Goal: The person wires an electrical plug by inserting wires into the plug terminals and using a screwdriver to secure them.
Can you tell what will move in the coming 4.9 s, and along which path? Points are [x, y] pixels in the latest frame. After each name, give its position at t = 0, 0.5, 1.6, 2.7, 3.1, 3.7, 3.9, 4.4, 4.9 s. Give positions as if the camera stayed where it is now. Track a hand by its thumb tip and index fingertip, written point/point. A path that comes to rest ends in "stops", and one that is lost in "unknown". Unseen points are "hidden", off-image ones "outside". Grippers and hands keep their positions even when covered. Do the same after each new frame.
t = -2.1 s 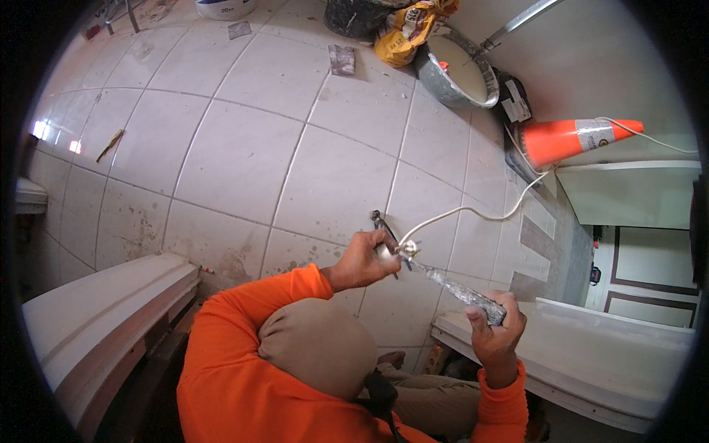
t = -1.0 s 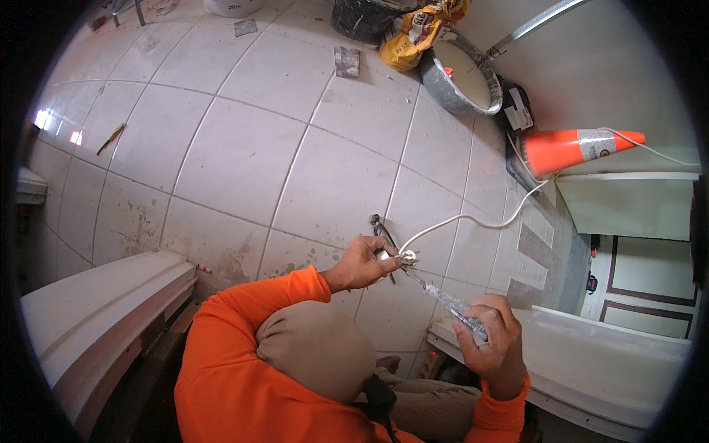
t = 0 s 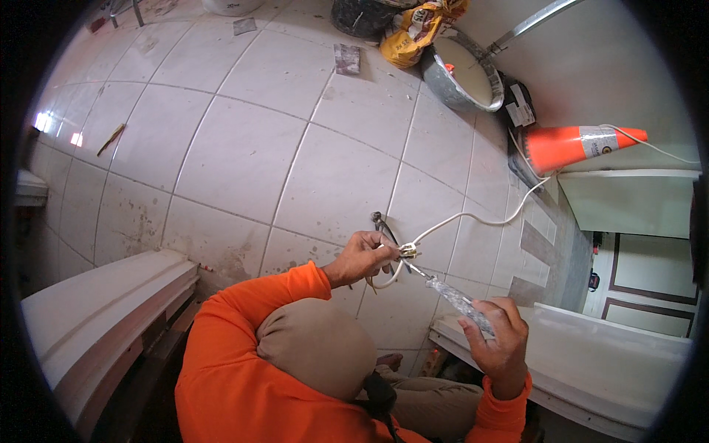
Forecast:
screwdriver with gray handle: [450, 295] [450, 296] hidden [444, 296] [438, 302] [433, 300] [432, 299] [427, 301] [422, 303]
left hand: [395, 249]/[395, 254] [398, 253]/[397, 257] [401, 257]/[397, 260] [400, 260]/[395, 261] [396, 265]/[391, 265] stops

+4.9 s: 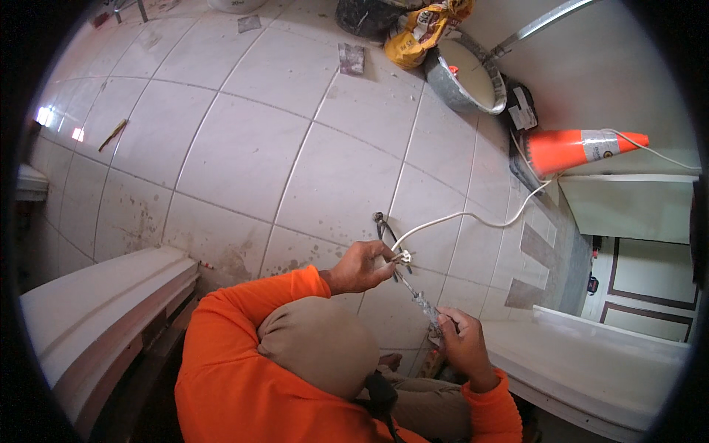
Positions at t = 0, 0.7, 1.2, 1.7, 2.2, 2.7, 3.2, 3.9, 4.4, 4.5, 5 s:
white electrical plug: [397, 258] [396, 257] [396, 258] [394, 259] [394, 259] [393, 262] [398, 256] [408, 277] [412, 290] stops
screwdriver with gray handle: [423, 303] [424, 305] [420, 304] [419, 305] [423, 301] [422, 311] [464, 278] [464, 266] stops
left hand: [392, 266]/[393, 259] [392, 267]/[394, 259] [391, 269]/[393, 262] [390, 269]/[389, 261] [391, 268]/[391, 261] [390, 270]/[388, 263] [389, 275]/[402, 256] [396, 300]/[420, 274] [400, 295]/[405, 305] [400, 289]/[407, 307] [400, 297]/[414, 301]
right hand: [436, 322]/[440, 313] [433, 320]/[440, 302] [426, 322]/[427, 307] [432, 315]/[429, 310] [428, 320]/[434, 303] [437, 306]/[421, 310] [449, 280]/[441, 272] [441, 269]/[431, 266] [435, 271]/[430, 274] stops

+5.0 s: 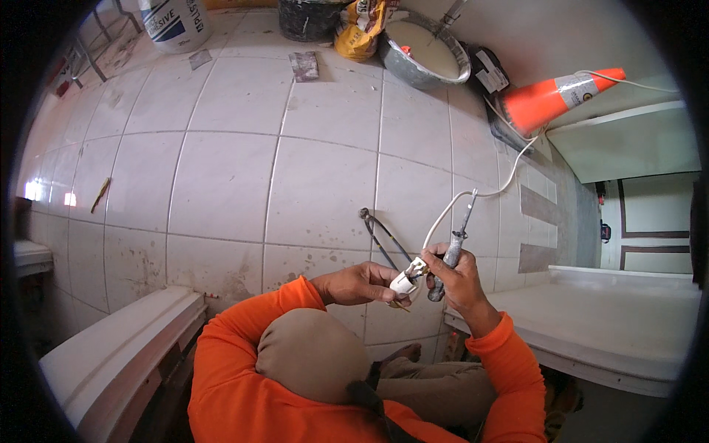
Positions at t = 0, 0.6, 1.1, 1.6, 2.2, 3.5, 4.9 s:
white electrical plug: [408, 278] [411, 277] [409, 276] [409, 275] [410, 278] [470, 255] [473, 265]
screwdriver with gray handle: [454, 247] [458, 248] [456, 249] [451, 246] [446, 249] [520, 245] [512, 230]
white power cable: [482, 195] [483, 192] [483, 193] [482, 192] [483, 192] [541, 192] [554, 226]
left hand: [392, 289]/[409, 291] [392, 288]/[408, 293] [394, 279]/[409, 285] [392, 280]/[406, 289] [403, 289]/[400, 296] [473, 274]/[443, 255] [471, 275]/[459, 279]
right hand: [427, 254]/[422, 258] [427, 257]/[421, 259] [425, 256]/[420, 259] [424, 256]/[421, 260] [422, 258]/[421, 262] [493, 242]/[482, 245] [491, 242]/[478, 246]

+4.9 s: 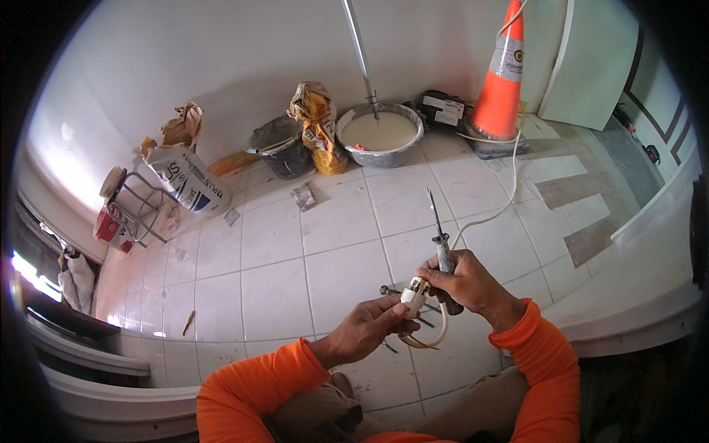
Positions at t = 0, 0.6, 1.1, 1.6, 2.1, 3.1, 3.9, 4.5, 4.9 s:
white electrical plug: [414, 296] [416, 303] [415, 306] [414, 306] [415, 307] [410, 301] [398, 311] [401, 308] [402, 316]
screwdriver with gray handle: [443, 250] [445, 257] [445, 257] [447, 257] [453, 261] [458, 265] [451, 274] [453, 270] [442, 273]
white power cable: [487, 219] [489, 222] [490, 221] [489, 219] [491, 217] [499, 218] [480, 216] [474, 215] [472, 215]
left hand: [400, 304]/[416, 311] [403, 309]/[419, 313] [407, 315]/[417, 315] [409, 320]/[416, 312] [404, 321]/[417, 315] [390, 309]/[408, 301] [389, 329]/[399, 302] [390, 325]/[400, 299] [394, 332]/[404, 310]
right hand: [420, 271]/[419, 279] [422, 279]/[422, 287] [421, 281]/[420, 287] [421, 281]/[421, 288] [419, 282]/[421, 288] [424, 279]/[422, 285] [421, 318]/[417, 297] [423, 314]/[418, 298] [422, 320]/[414, 301]

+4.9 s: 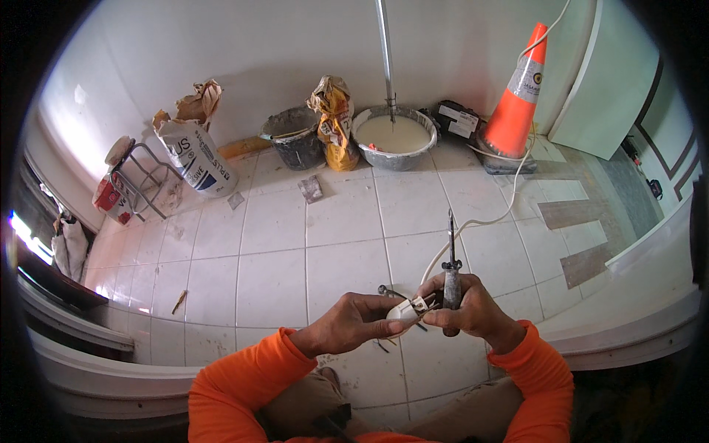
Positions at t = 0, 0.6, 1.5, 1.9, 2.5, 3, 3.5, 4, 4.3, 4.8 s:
white electrical plug: [409, 311] [412, 305] [410, 305] [413, 308] [413, 319] [418, 324] [458, 302] [483, 292] [489, 296] [477, 326]
screwdriver with gray handle: [452, 274] [454, 273] [457, 270] [464, 268] [456, 288] [465, 285] [524, 275] [523, 292] [527, 294] [509, 331]
white power cable: [486, 221] [489, 223] [485, 226] [489, 227] [490, 227] [487, 230] [476, 217] [475, 217] [484, 216] [471, 221]
left hand: [401, 326]/[410, 306] [404, 316]/[409, 305] [399, 309]/[410, 307] [398, 310]/[408, 309] [401, 328]/[411, 312] [403, 333]/[412, 315] [427, 310]/[439, 314] [470, 285]/[465, 293] [485, 294]/[483, 301] [471, 339]/[480, 324]
right hand: [429, 317]/[421, 298] [428, 313]/[421, 295] [429, 306]/[419, 291] [431, 303]/[421, 289] [429, 323]/[419, 301] [434, 325]/[424, 306] [475, 306]/[472, 285] [492, 300]/[494, 285] [498, 305]/[499, 285] [488, 338]/[487, 315]

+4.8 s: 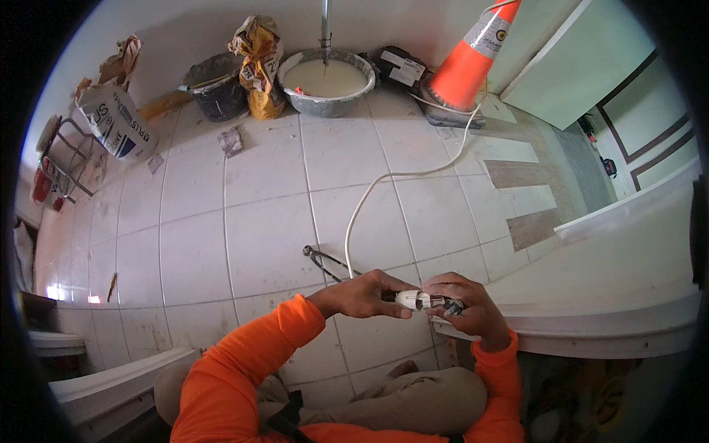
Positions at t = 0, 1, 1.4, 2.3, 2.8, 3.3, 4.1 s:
white electrical plug: [415, 300] [425, 309] [426, 310] [429, 308] [427, 297] stops
screwdriver with gray handle: [454, 308] [467, 328] [468, 327] [468, 307] [475, 289] [477, 292] [480, 297]
white power cable: [408, 174] [398, 176] [398, 177] [403, 180] [409, 187] [410, 188] [416, 187]
left hand: [409, 315]/[419, 296] [413, 317]/[422, 305] [415, 318]/[426, 307] [420, 308]/[425, 311] [416, 294]/[427, 298] [413, 292]/[426, 297] [411, 295]/[430, 290]
right hand: [429, 314]/[427, 289] [435, 319]/[434, 300] [435, 319]/[436, 298] [434, 322]/[437, 296] [434, 309]/[436, 284] [438, 295]/[436, 280] [440, 298]/[442, 287]

